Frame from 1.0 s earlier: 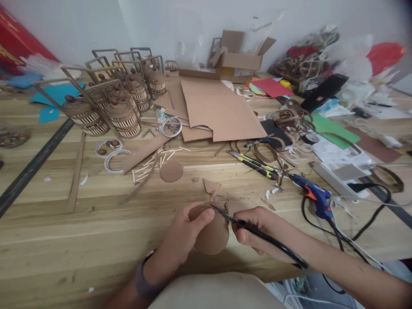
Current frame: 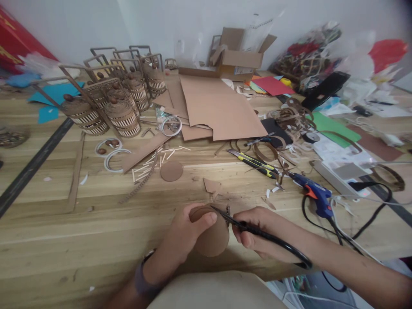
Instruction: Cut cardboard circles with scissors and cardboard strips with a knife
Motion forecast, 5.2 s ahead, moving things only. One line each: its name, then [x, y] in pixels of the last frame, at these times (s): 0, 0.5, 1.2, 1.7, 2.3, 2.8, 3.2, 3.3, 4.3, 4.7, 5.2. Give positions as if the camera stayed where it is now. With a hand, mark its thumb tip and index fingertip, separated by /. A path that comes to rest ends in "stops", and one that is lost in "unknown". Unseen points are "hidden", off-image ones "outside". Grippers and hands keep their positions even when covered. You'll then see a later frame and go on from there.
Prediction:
brown cardboard circle: [210, 233] [211, 235] [212, 236] [211, 233] [204, 221] [205, 222] [206, 222] [205, 223] stops
black scissors: [255, 230] [257, 231] [256, 232] [253, 231] [247, 233] [248, 230] [248, 230] [248, 231] [252, 233] stops
left hand: [216, 213]/[212, 207] [217, 215]/[210, 208] [219, 217]/[218, 211] [218, 214]/[214, 207] [212, 204]/[203, 198] [213, 205]/[201, 199] [214, 206]/[205, 199] [214, 206]/[205, 199] [216, 209]/[206, 202] stops
right hand: [239, 242]/[251, 246] [237, 240]/[256, 244] [233, 246]/[253, 249] [233, 236]/[250, 243] [227, 237]/[232, 239] [228, 230]/[238, 240] [228, 231]/[237, 240] [228, 231]/[238, 240] [231, 232]/[245, 242] [231, 233]/[245, 243] [228, 237]/[244, 243]

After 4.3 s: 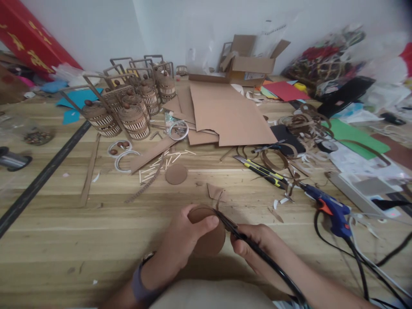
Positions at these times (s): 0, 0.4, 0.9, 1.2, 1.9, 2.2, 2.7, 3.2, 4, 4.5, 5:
brown cardboard circle: [207, 233] [207, 233] [207, 233] [209, 235] [209, 238] [209, 239] [209, 239] [209, 237] [209, 239] [204, 226] [198, 221]
black scissors: [253, 245] [253, 245] [254, 245] [254, 247] [256, 249] [256, 249] [256, 247] [255, 244] [254, 245] [247, 243] [260, 229]
left hand: [217, 217]/[208, 209] [217, 217]/[209, 209] [216, 217]/[208, 209] [219, 221]/[213, 211] [222, 226]/[218, 218] [221, 227]/[217, 219] [220, 227]/[214, 216] [221, 226]/[216, 218] [222, 229]/[218, 223] [216, 218]/[212, 207] [206, 206]/[203, 201]
right hand: [230, 242]/[246, 254] [231, 243]/[246, 256] [227, 247]/[245, 255] [230, 250]/[241, 245] [238, 249]/[249, 258] [238, 251]/[249, 258] [239, 255]/[248, 260] [237, 250]/[251, 259] [232, 249]/[248, 258] [224, 246]/[235, 252] [232, 230]/[232, 221]

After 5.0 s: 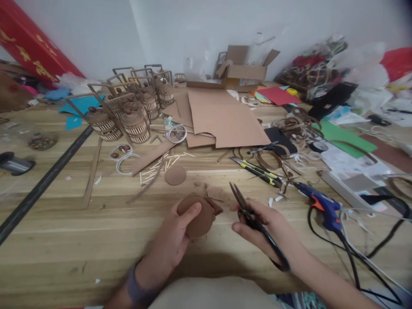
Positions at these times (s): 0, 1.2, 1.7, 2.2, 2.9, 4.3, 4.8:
brown cardboard circle: [196, 217] [202, 229] [204, 231] [205, 232] [207, 233] [208, 237] [208, 239]
black scissors: [254, 223] [250, 237] [247, 235] [247, 237] [249, 237] [252, 240] [254, 241]
left hand: [204, 202]/[201, 199] [207, 211]/[203, 208] [210, 214]/[206, 210] [210, 216]/[208, 210] [210, 217]/[209, 211] [214, 221]/[212, 215] [213, 224]/[211, 216]
right hand: [228, 225]/[229, 217] [230, 241]/[232, 246] [231, 234]/[228, 246] [231, 232]/[234, 250] [235, 231]/[238, 252] [236, 236]/[245, 254] [241, 244]/[249, 255]

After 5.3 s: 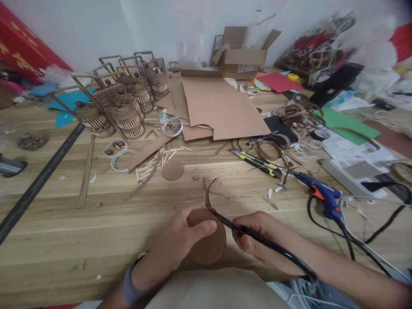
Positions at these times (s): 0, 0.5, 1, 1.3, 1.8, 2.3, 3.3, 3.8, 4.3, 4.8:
brown cardboard circle: [208, 237] [202, 222] [201, 225] [202, 226] [203, 228] [203, 229] [206, 231] [204, 224] stops
curved cardboard trimming: [209, 191] [217, 180] [210, 186] [211, 187] [213, 188] [214, 188] [215, 190] [213, 186] [215, 188] [214, 189]
left hand: [214, 223]/[213, 214] [213, 207]/[210, 200] [212, 209]/[204, 202] [212, 210]/[207, 204] [212, 213]/[209, 206] [214, 214]/[210, 208] [217, 219]/[213, 212] [214, 209]/[211, 206] [211, 208]/[205, 204] [211, 210]/[206, 205]
right hand: [239, 241]/[251, 249] [226, 236]/[242, 244] [222, 242]/[235, 246] [225, 237]/[239, 246] [227, 237]/[242, 247] [219, 240]/[242, 250] [225, 243]/[244, 248] [217, 234]/[239, 241] [223, 238]/[239, 244] [224, 233]/[242, 245]

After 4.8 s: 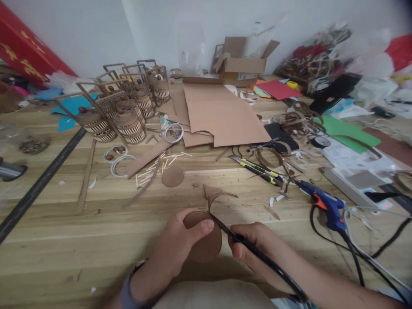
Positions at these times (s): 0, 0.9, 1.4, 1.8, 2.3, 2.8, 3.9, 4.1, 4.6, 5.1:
brown cardboard circle: [203, 237] [204, 241] [205, 244] [204, 248] [204, 238] [203, 248] [203, 239] [205, 225] [150, 211] [143, 216]
black scissors: [251, 248] [251, 250] [253, 253] [253, 257] [248, 252] [249, 261] [251, 247] [245, 231] [243, 209] [256, 204]
curved cardboard trimming: [214, 197] [213, 198] [212, 201] [211, 202] [211, 202] [200, 198] [208, 210] [208, 212] [209, 217] [209, 217]
left hand: [211, 220]/[205, 214] [213, 224]/[208, 220] [215, 231]/[211, 223] [217, 236]/[212, 229] [218, 231]/[212, 223] [216, 237]/[213, 234] [213, 227]/[206, 228] [195, 208]/[198, 203] [147, 200]/[147, 197] [223, 267]/[202, 202]
right hand: [224, 248]/[242, 259] [220, 250]/[243, 260] [222, 254]/[243, 264] [227, 268]/[243, 267] [217, 260]/[241, 261] [219, 282]/[238, 255] [219, 251]/[235, 249] [216, 227]/[229, 236] [226, 204]/[237, 201] [241, 197]/[246, 195]

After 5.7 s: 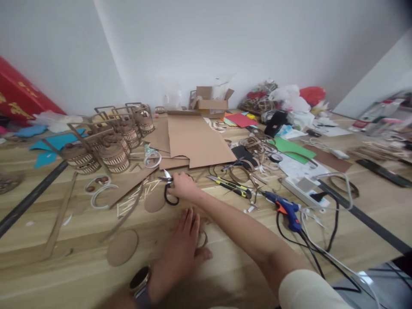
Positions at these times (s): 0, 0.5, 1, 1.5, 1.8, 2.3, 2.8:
curved cardboard trimming: [204, 238] [212, 243] [219, 235] [233, 231] [232, 229] [232, 229] [232, 237]
white paper scraps: [250, 209] [245, 216] [228, 229] [227, 226] [226, 226] [226, 226] [239, 242]
left hand: [208, 253]/[197, 216] [215, 258]/[208, 222] [228, 252]/[220, 214] [238, 254]/[239, 226] [235, 249]/[238, 226] [237, 249]/[238, 226] [244, 257]/[232, 223]
right hand: [171, 188]/[173, 180] [242, 204]/[242, 193] [245, 231]/[232, 223] [257, 201]/[252, 197] [247, 200]/[250, 195] [258, 225]/[242, 212] [250, 246]/[234, 229]

